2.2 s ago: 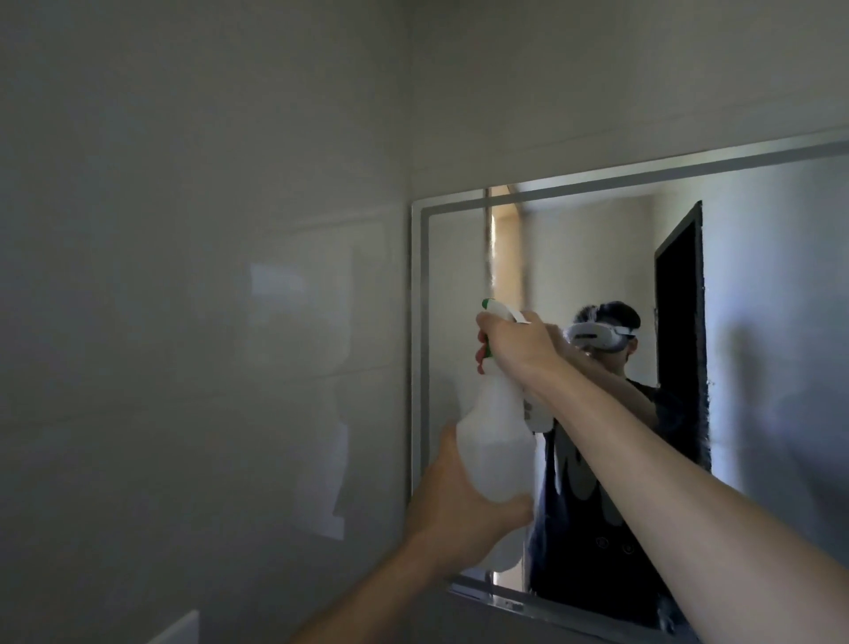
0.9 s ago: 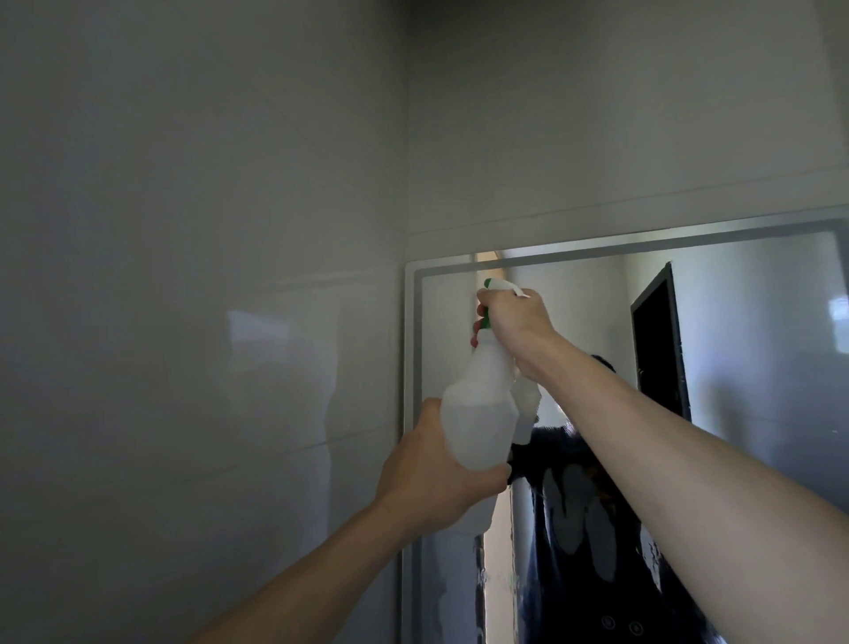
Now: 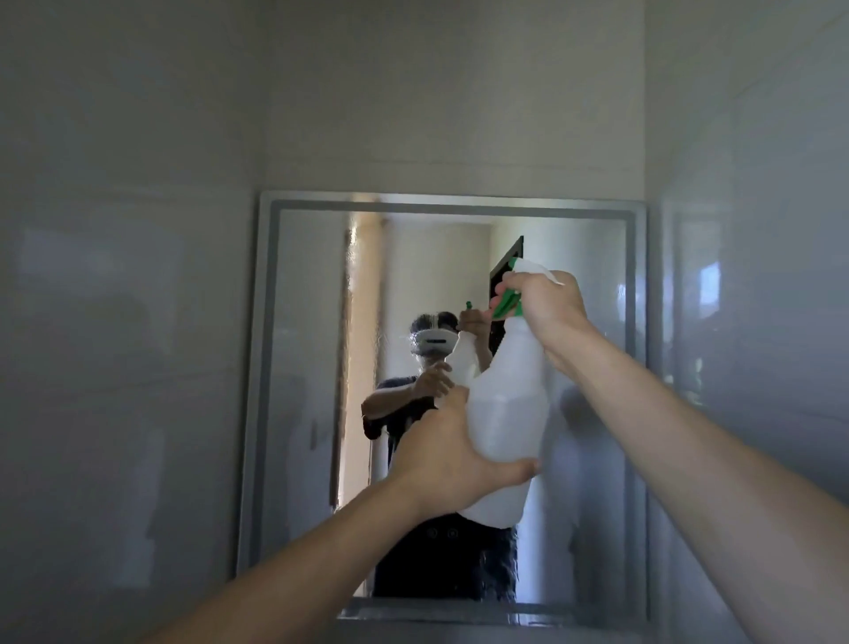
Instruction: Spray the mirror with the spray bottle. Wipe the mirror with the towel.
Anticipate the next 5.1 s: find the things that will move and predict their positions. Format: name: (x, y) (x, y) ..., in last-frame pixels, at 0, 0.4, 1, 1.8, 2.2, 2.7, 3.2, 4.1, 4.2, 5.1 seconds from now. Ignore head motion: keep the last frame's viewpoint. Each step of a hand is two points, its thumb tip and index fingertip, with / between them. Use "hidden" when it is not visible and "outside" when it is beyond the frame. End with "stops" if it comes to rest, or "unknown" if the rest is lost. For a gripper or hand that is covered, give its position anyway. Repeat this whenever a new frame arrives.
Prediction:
white spray bottle with green trigger: (508, 402) (563, 480) (592, 605) outside outside outside outside outside stops
left hand: (542, 466)/(488, 391) (602, 511)/(540, 453) outside/(572, 581) outside outside outside outside outside outside outside
right hand: (504, 290)/(500, 292) (510, 363)/(510, 383) (545, 479)/(543, 495) outside outside outside outside outside outside outside

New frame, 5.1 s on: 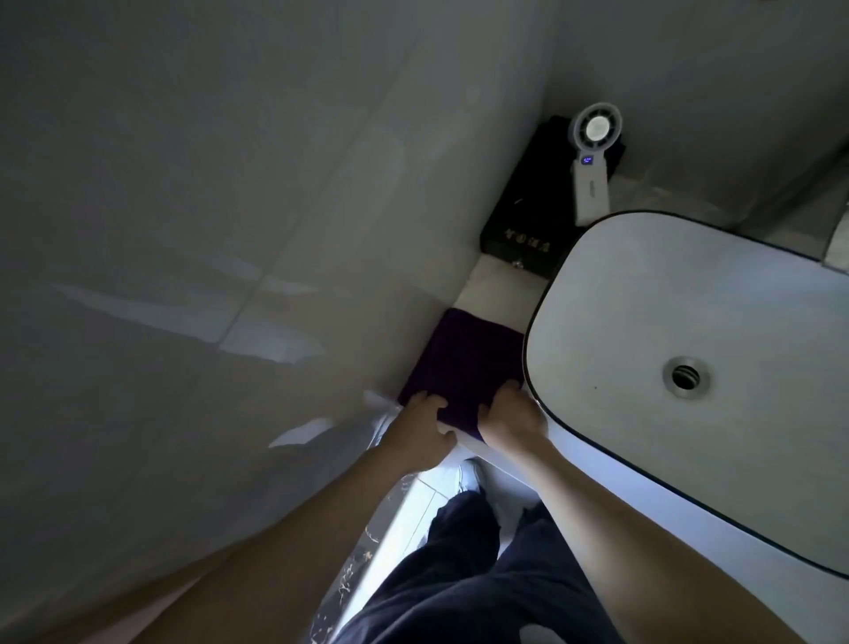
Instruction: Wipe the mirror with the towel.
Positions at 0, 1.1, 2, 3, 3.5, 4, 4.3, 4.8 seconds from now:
purple towel: (466, 368) (550, 397) outside hidden hidden hidden hidden hidden
left hand: (450, 432)/(442, 398) (506, 357)/(517, 364) unknown
right hand: (485, 403)/(509, 393) (582, 321)/(587, 305) outside unknown

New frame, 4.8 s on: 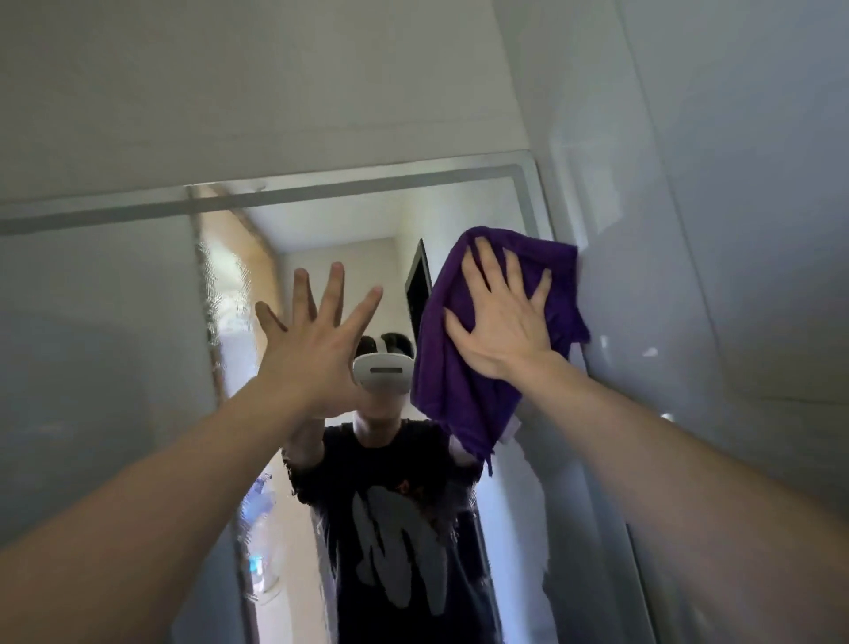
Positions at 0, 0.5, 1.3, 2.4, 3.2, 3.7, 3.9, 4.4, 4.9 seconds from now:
purple towel: (491, 335) (481, 437) (480, 275) (471, 245) (538, 402) (405, 274) (334, 314) (405, 473) (449, 292)
left hand: (391, 409)/(376, 280) (391, 408)/(378, 283) (386, 413)/(376, 284) (390, 410)/(364, 284) (388, 408)/(366, 286) (348, 385)/(336, 288) (262, 371)/(245, 251) (229, 396)/(223, 275) (229, 390)/(227, 279)
right hand: (442, 309)/(466, 252) (441, 415)/(446, 354) (430, 246)/(453, 202) (450, 217)/(441, 153) (523, 375)/(507, 310) (353, 238)/(359, 186) (286, 283)/(284, 230) (370, 467)/(321, 421) (416, 246)/(429, 194)

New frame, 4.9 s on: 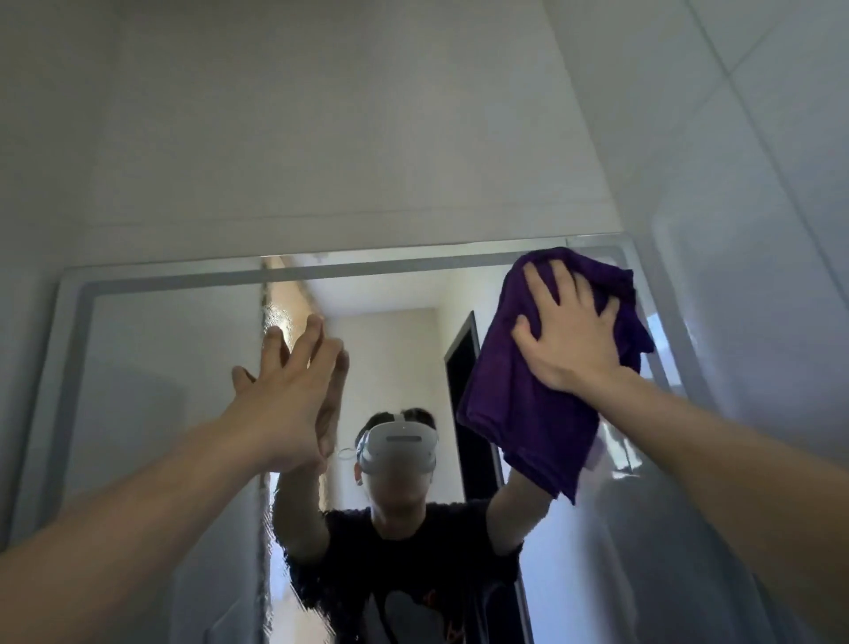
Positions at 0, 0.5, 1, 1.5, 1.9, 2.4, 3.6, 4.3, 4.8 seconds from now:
purple towel: (550, 365) (417, 433) (469, 392) (335, 424) (402, 585) (426, 357) (321, 443) (154, 444) (173, 358)
left hand: (322, 457)/(334, 340) (319, 456)/(333, 342) (218, 493)/(233, 333) (215, 490)/(232, 335) (220, 491)/(231, 335) (222, 490)/(226, 333) (38, 605)/(60, 430) (60, 582)/(59, 438) (56, 588)/(73, 437)
right hand: (519, 317)/(530, 268) (370, 388)/(362, 321) (437, 357)/(417, 304) (287, 393)/(274, 335) (365, 577)/(319, 507) (368, 319)/(377, 264) (266, 418)/(248, 361) (77, 429)/(52, 375) (106, 331)/(93, 275)

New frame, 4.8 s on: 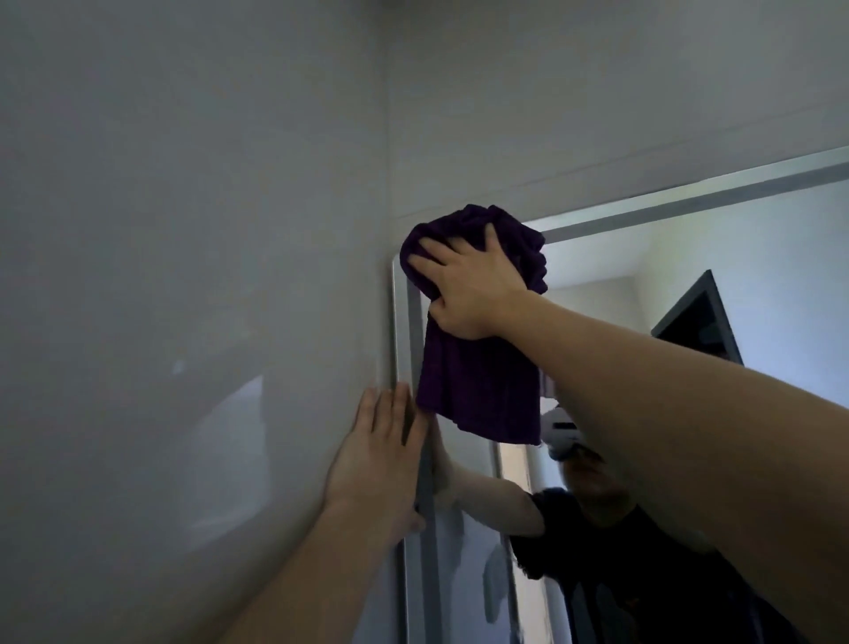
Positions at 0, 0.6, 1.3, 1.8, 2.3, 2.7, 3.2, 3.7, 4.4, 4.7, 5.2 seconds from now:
purple towel: (478, 321) (505, 435) (465, 588) outside (779, 486) outside outside outside outside outside outside
left hand: (433, 507)/(430, 385) (434, 497)/(416, 384) (426, 452)/(447, 372) (454, 494)/(476, 398) (452, 498)/(478, 398) (692, 514)/(709, 409) (814, 536)/(821, 441) (820, 533)/(820, 441) (820, 538)/(816, 445) outside outside
right hand: (432, 299)/(413, 254) (452, 411)/(425, 359) (408, 553)/(406, 479) (533, 642)/(495, 543) (715, 436)/(735, 354) outside/(734, 534) outside outside outside outside outside

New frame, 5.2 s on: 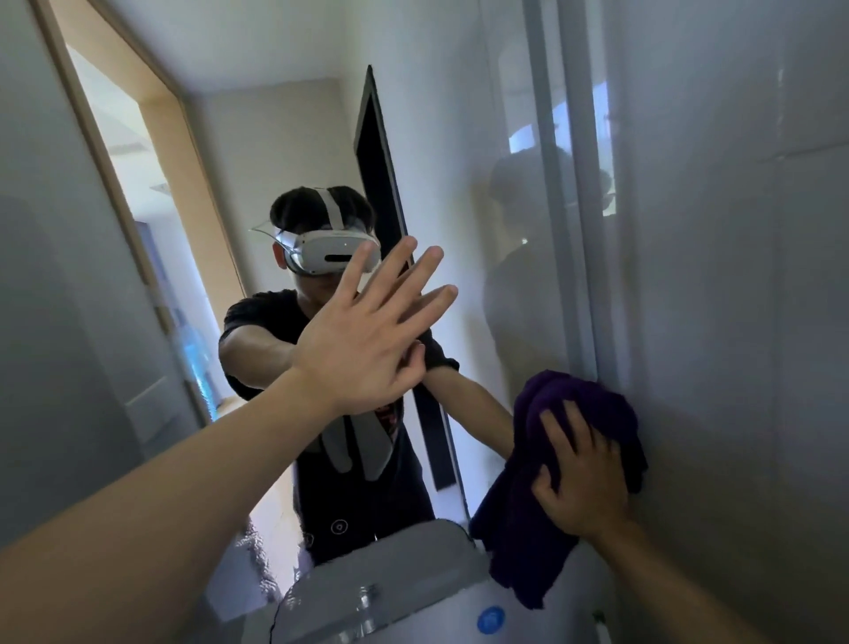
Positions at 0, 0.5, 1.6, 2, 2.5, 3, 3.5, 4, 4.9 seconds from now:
purple towel: (554, 478) (531, 539) (546, 447) (464, 501) (382, 602) (548, 523) (488, 445) (358, 425) (477, 472)
left hand: (419, 338)/(445, 278) (421, 336)/(444, 278) (419, 333)/(442, 275) (427, 335)/(442, 278) (422, 330)/(442, 274) (422, 335)/(438, 276) (269, 293)/(269, 206) (240, 312)/(226, 225) (236, 311)/(216, 227)
right hand: (537, 471)/(538, 415) (526, 521)/(559, 480) (525, 425)/(548, 373) (435, 477)/(462, 416) outside/(322, 576) (516, 524)/(521, 468) (441, 433)/(438, 368) (301, 419)/(297, 349) (436, 477)/(426, 414)

